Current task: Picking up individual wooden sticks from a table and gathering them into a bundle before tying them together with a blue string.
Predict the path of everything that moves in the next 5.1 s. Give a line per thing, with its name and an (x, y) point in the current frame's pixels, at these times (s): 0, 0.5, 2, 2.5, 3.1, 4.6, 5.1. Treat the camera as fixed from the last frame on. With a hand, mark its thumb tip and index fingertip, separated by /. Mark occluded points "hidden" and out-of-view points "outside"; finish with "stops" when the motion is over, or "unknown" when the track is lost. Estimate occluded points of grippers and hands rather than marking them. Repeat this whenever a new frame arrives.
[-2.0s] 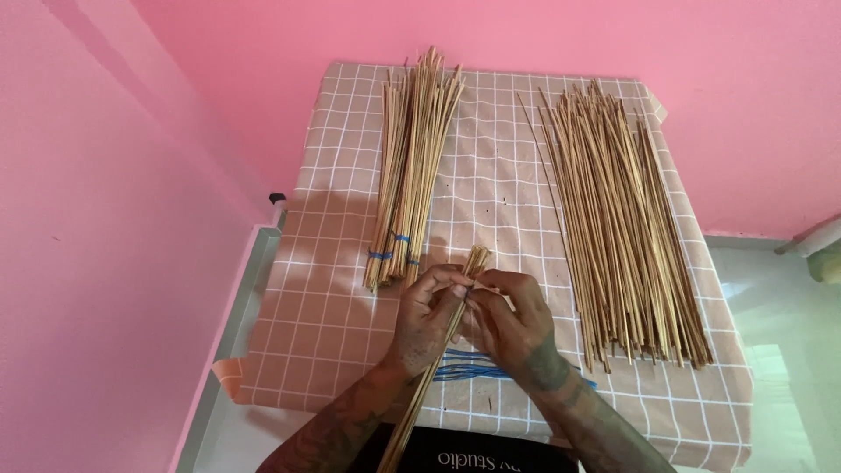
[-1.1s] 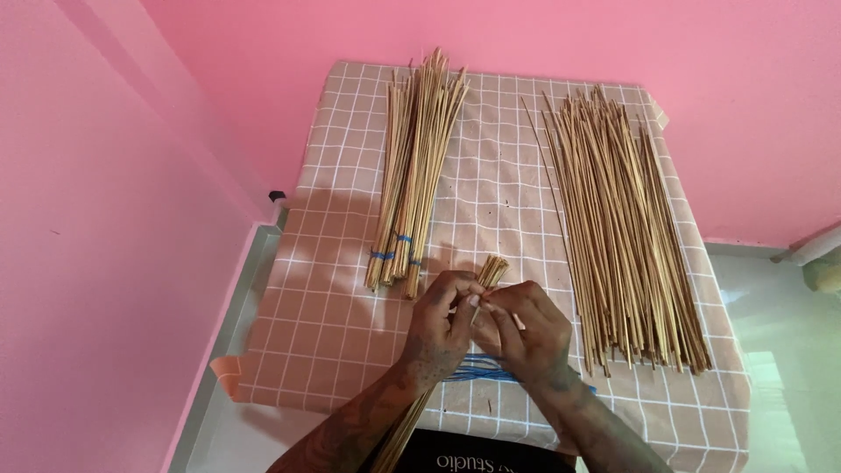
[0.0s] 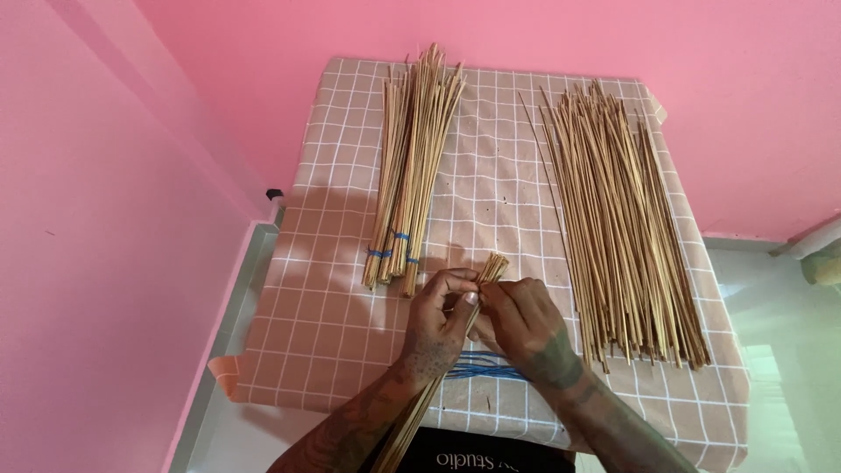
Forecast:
stick bundle tied with blue string: (432, 378) (433, 381) (430, 382) (430, 378) (433, 371) (394, 155) (399, 161)
left hand: (476, 296)/(478, 289) (475, 294)/(478, 285) (465, 296)/(463, 293) (456, 291)/(460, 290) (457, 287)/(462, 286) (404, 186)/(379, 152) (399, 185)/(385, 158)
right hand: (478, 304)/(485, 283) (486, 309)/(484, 286) (489, 297)/(494, 296) (491, 303)/(485, 303) (499, 290)/(493, 287) (372, 293)/(368, 260) (368, 285)/(373, 262)

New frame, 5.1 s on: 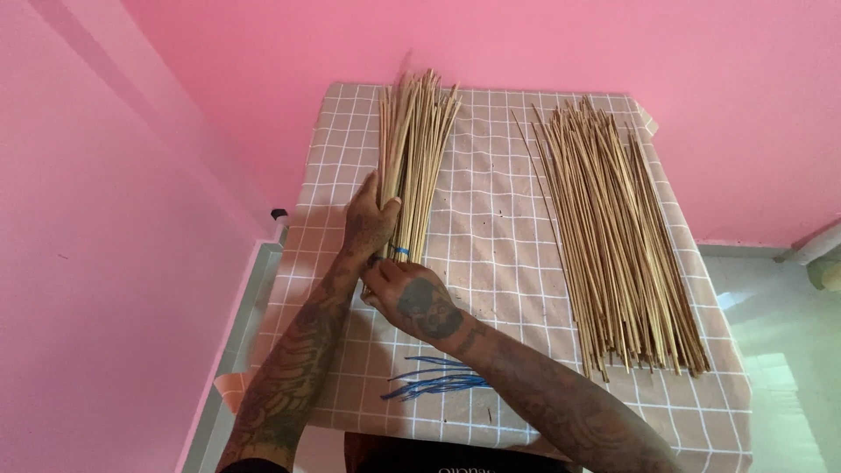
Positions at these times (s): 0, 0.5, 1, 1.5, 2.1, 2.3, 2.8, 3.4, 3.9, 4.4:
small untied bunch of wooden sticks: hidden hidden hidden hidden hidden (592, 238) (540, 215) (480, 216) (474, 217) (468, 218)
left hand: (394, 204)/(380, 178) (398, 198)/(376, 168) (471, 258)/(466, 226) (496, 280)/(500, 260) (488, 274)/(491, 261) (487, 273)/(490, 262) (486, 257)/(494, 246) (478, 252)/(486, 264) (480, 257)/(485, 242) (474, 253)/(482, 249)
right hand: (365, 301)/(370, 279) (436, 308)/(434, 284) (567, 251)/(605, 224) (569, 258)/(592, 221) (591, 254)/(600, 236) (597, 251)/(601, 236) (550, 249)/(546, 232) (565, 247)/(571, 240) (591, 252)/(600, 240) (597, 247)/(600, 235)

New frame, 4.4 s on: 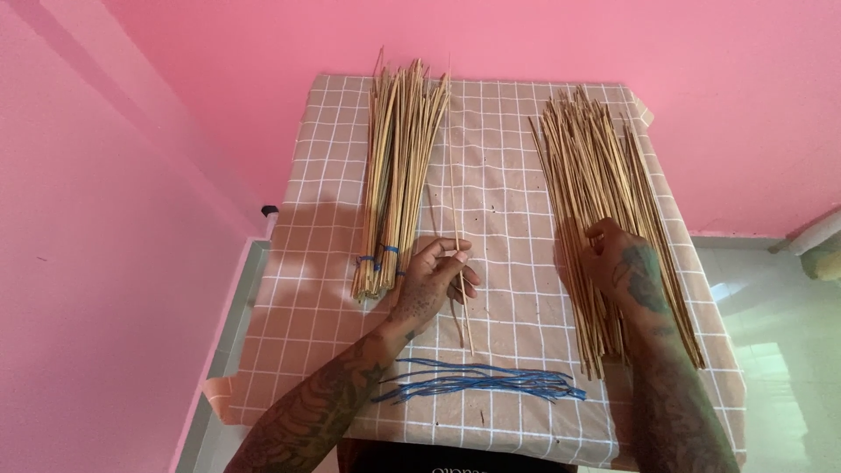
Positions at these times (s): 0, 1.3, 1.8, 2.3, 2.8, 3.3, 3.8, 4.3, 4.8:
small untied bunch of wooden sticks: (456, 217) (470, 233) (469, 223) (470, 224) (469, 223) (466, 222) (465, 221) (465, 217) (451, 210)
left hand: (463, 253)/(471, 248) (476, 267)/(485, 254) (475, 269)/(482, 258) (473, 268)/(481, 256) (473, 268)/(478, 255) (470, 266)/(478, 253) (470, 266)/(476, 255) (469, 263)/(471, 249) (465, 259)/(470, 248)
right hand: (590, 244)/(592, 231) (483, 272)/(482, 251) (483, 274)/(480, 255) (567, 253)/(580, 237) (582, 246)/(586, 231) (572, 238)/(576, 223) (541, 251)/(536, 237) (471, 287)/(474, 283) (517, 270)/(538, 259)

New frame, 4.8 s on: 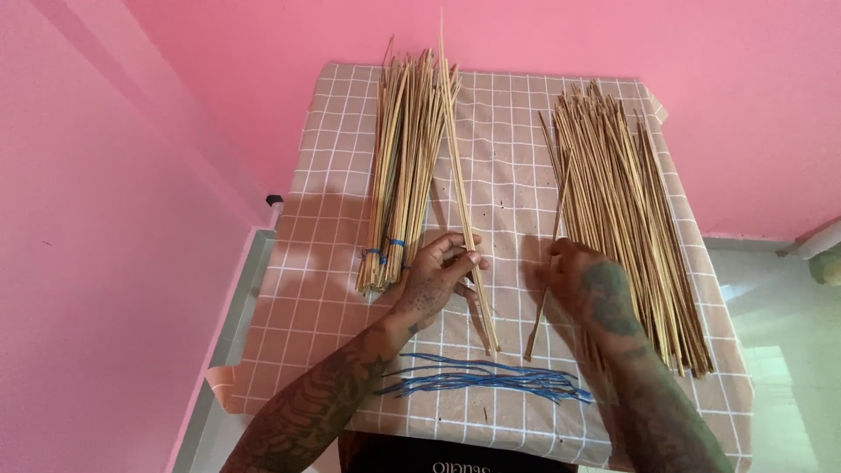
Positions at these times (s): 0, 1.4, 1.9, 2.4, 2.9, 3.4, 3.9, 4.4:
small untied bunch of wooden sticks: (463, 204) (453, 201) (444, 201) (424, 204) (430, 206) (447, 204) stops
left hand: (476, 253)/(481, 243) (472, 249)/(475, 243) (468, 244)/(474, 241) (459, 237)/(463, 230) (465, 246)/(466, 231) (470, 253)/(478, 246) stops
right hand: (528, 267)/(550, 256) (485, 279)/(477, 254) (489, 280)/(481, 263) (546, 282)/(507, 257) (524, 275)/(499, 259) (604, 249)/(627, 226) (617, 241)/(621, 227) (591, 228)/(580, 228)

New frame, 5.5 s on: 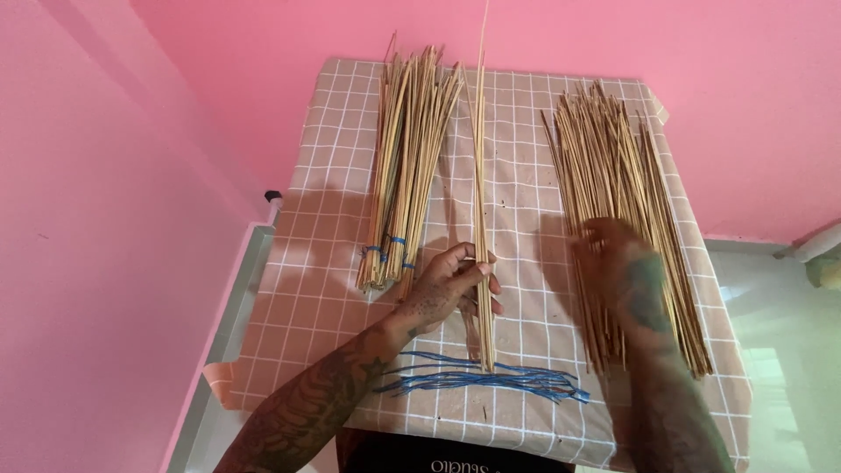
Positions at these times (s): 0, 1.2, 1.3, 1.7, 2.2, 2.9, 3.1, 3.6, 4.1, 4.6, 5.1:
large pile of loose wooden sticks: (622, 230) (622, 230) (622, 230) (622, 230) (622, 230) (614, 228) (607, 226) (592, 229) stops
right hand: (572, 241)/(585, 229) (607, 227)/(609, 215) (582, 235)/(583, 224) (507, 263)/(502, 254) (512, 253)/(515, 243) (647, 237)/(668, 237) (630, 236)/(637, 236) (616, 239)/(630, 234) (635, 236)/(643, 241) (616, 220)/(603, 244) (510, 264)/(501, 262)

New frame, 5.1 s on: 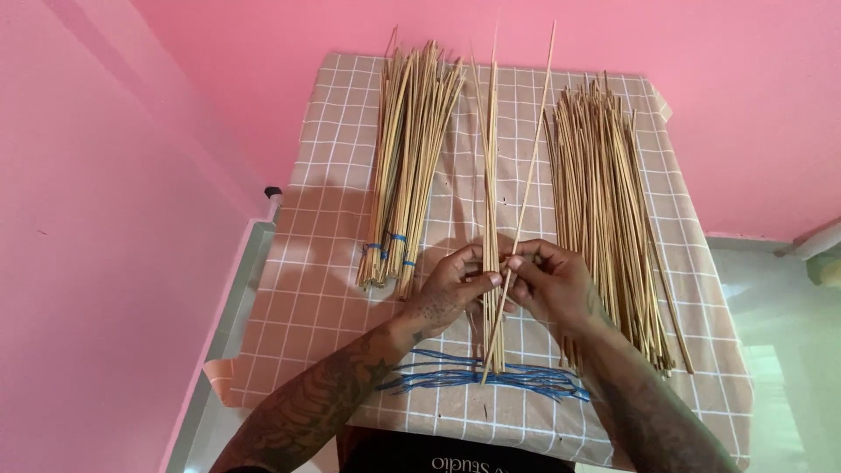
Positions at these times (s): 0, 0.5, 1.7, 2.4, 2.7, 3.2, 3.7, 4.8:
small untied bunch of wooden sticks: (490, 213) (504, 217) (492, 212) (488, 208) (481, 206) (502, 213) (460, 195) (515, 220)
left hand: (498, 276)/(506, 257) (502, 282)/(510, 269) (494, 271)/(503, 260) (484, 263)/(495, 256) (491, 254)/(496, 256) (517, 274)/(517, 276) (467, 232)/(474, 246) (508, 270)/(518, 278)
right hand: (515, 263)/(506, 260) (513, 259)/(510, 250) (645, 238)/(653, 224) (619, 224)/(626, 202) (558, 244)/(557, 223) (562, 240)/(560, 229) (618, 218)/(611, 213) (549, 240)/(545, 236)

